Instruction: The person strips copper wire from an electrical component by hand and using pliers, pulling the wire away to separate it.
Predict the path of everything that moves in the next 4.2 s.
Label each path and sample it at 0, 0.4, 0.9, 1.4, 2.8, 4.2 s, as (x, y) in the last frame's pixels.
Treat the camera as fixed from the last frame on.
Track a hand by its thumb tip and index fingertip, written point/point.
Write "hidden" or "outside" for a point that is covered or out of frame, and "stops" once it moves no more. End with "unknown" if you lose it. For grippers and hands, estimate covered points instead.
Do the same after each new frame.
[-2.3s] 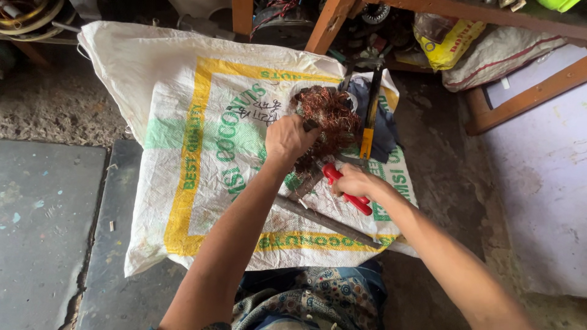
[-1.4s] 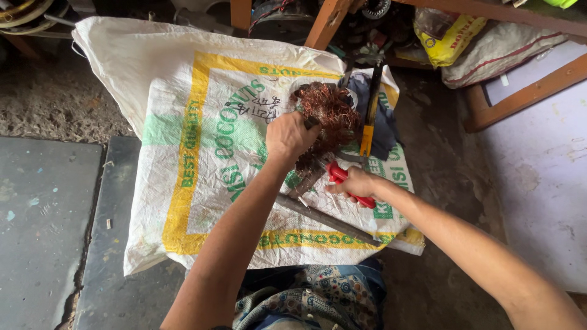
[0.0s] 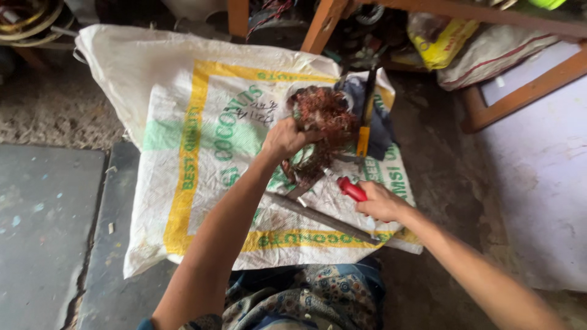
red-handled pliers: (349, 187) (350, 181) (344, 178) (342, 181) (343, 173) (347, 181)
left hand: (320, 130)/(298, 142) (318, 129)/(299, 140) (309, 125)/(301, 138) (304, 131)/(302, 133) (303, 125)/(306, 128) (308, 125)/(294, 131)
right hand: (360, 212)/(359, 199) (371, 197)/(358, 190) (367, 195)/(357, 191) (364, 195)/(344, 170) (338, 190)/(346, 178) (364, 201)/(359, 193)

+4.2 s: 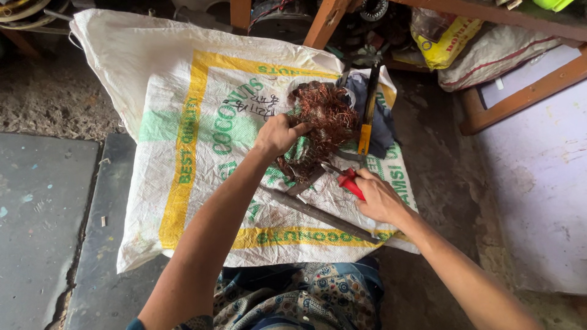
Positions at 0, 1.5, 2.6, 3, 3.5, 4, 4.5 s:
red-handled pliers: (349, 182) (341, 178) (343, 179) (337, 183) (348, 189) (342, 179) (339, 180)
left hand: (310, 124)/(296, 129) (309, 122)/(303, 135) (307, 126)/(298, 138) (313, 126)/(287, 139) (317, 126)/(294, 137) (319, 130)/(293, 141) (315, 126)/(294, 142)
right hand: (365, 202)/(360, 194) (323, 190)/(344, 180) (334, 197)/(346, 186) (351, 204)/(354, 200) (356, 208)/(347, 199) (355, 203)/(350, 198) (356, 197)/(346, 187)

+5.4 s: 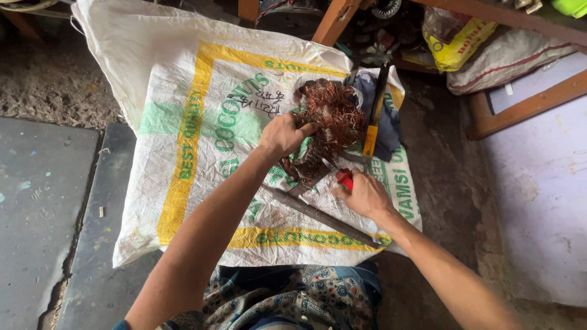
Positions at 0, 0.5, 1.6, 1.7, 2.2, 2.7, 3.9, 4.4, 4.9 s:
red-handled pliers: (345, 178) (346, 180) (345, 182) (348, 181) (347, 182) (347, 181) (343, 181) (353, 188) (347, 180)
right hand: (335, 189)/(356, 180) (333, 202)/(345, 188) (361, 204)/(357, 199) (358, 205)/(349, 198) (362, 203)/(355, 199) (334, 193)/(353, 192) (356, 201)/(359, 198) (361, 210)/(352, 205) (364, 201)/(357, 190)

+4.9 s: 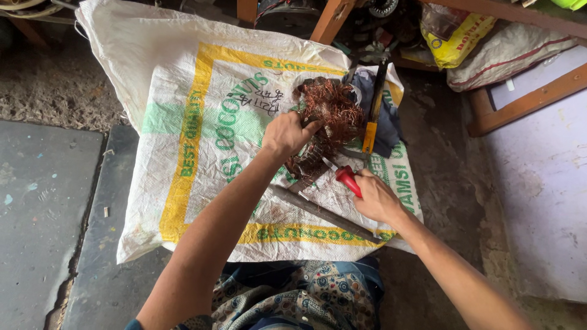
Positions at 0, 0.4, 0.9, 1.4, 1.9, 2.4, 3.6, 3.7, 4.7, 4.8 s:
red-handled pliers: (347, 178) (343, 175) (344, 173) (342, 173) (341, 176) (342, 175) (341, 177) (340, 176) (336, 180) (335, 180)
right hand: (364, 198)/(357, 187) (357, 194)/(355, 185) (346, 184)/(360, 168) (326, 189)/(348, 166) (324, 195)/(343, 181) (324, 196)/(344, 181) (343, 196)/(356, 192) (343, 193)/(349, 192) (345, 194)/(347, 197) (351, 196)/(347, 194)

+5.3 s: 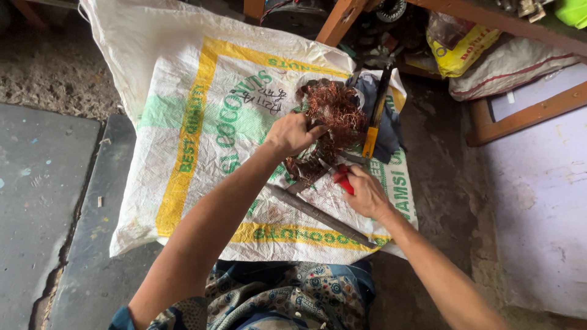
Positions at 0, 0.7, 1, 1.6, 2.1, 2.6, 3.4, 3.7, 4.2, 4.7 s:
right hand: (349, 187)/(342, 183) (338, 177)/(347, 176) (323, 194)/(345, 179) (320, 194)/(342, 181) (324, 191)/(345, 182) (342, 186)/(347, 190) (362, 201)/(346, 196) (361, 205)/(356, 199) (362, 200)/(356, 194) (359, 201)/(351, 194)

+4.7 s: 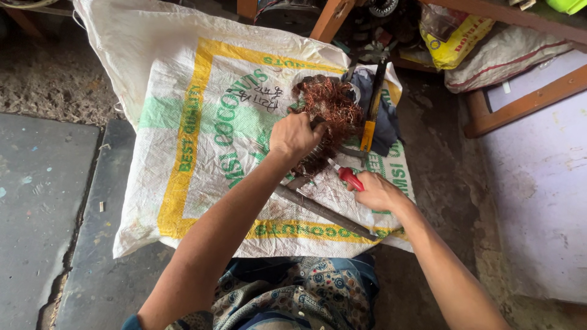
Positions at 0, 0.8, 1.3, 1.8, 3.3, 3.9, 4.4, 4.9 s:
red-handled pliers: (349, 177) (347, 175) (346, 174) (349, 173) (351, 175) (322, 165) (323, 173) (322, 172)
stator ring with copper windings: (307, 147) (307, 147) (308, 146) (309, 146) (308, 146) (286, 136) stops
left hand: (326, 124)/(302, 142) (329, 124)/(303, 141) (328, 123)/(303, 140) (327, 122)/(301, 139) (328, 119)/(304, 137) (309, 114)/(280, 125) (317, 116)/(287, 121) (313, 115)/(283, 125)
right hand: (362, 198)/(354, 191) (367, 193)/(354, 188) (339, 184)/(351, 182) (335, 192)/(348, 178) (362, 192)/(357, 173) (316, 172)/(321, 173) (313, 193)/(329, 191) (323, 184)/(331, 188)

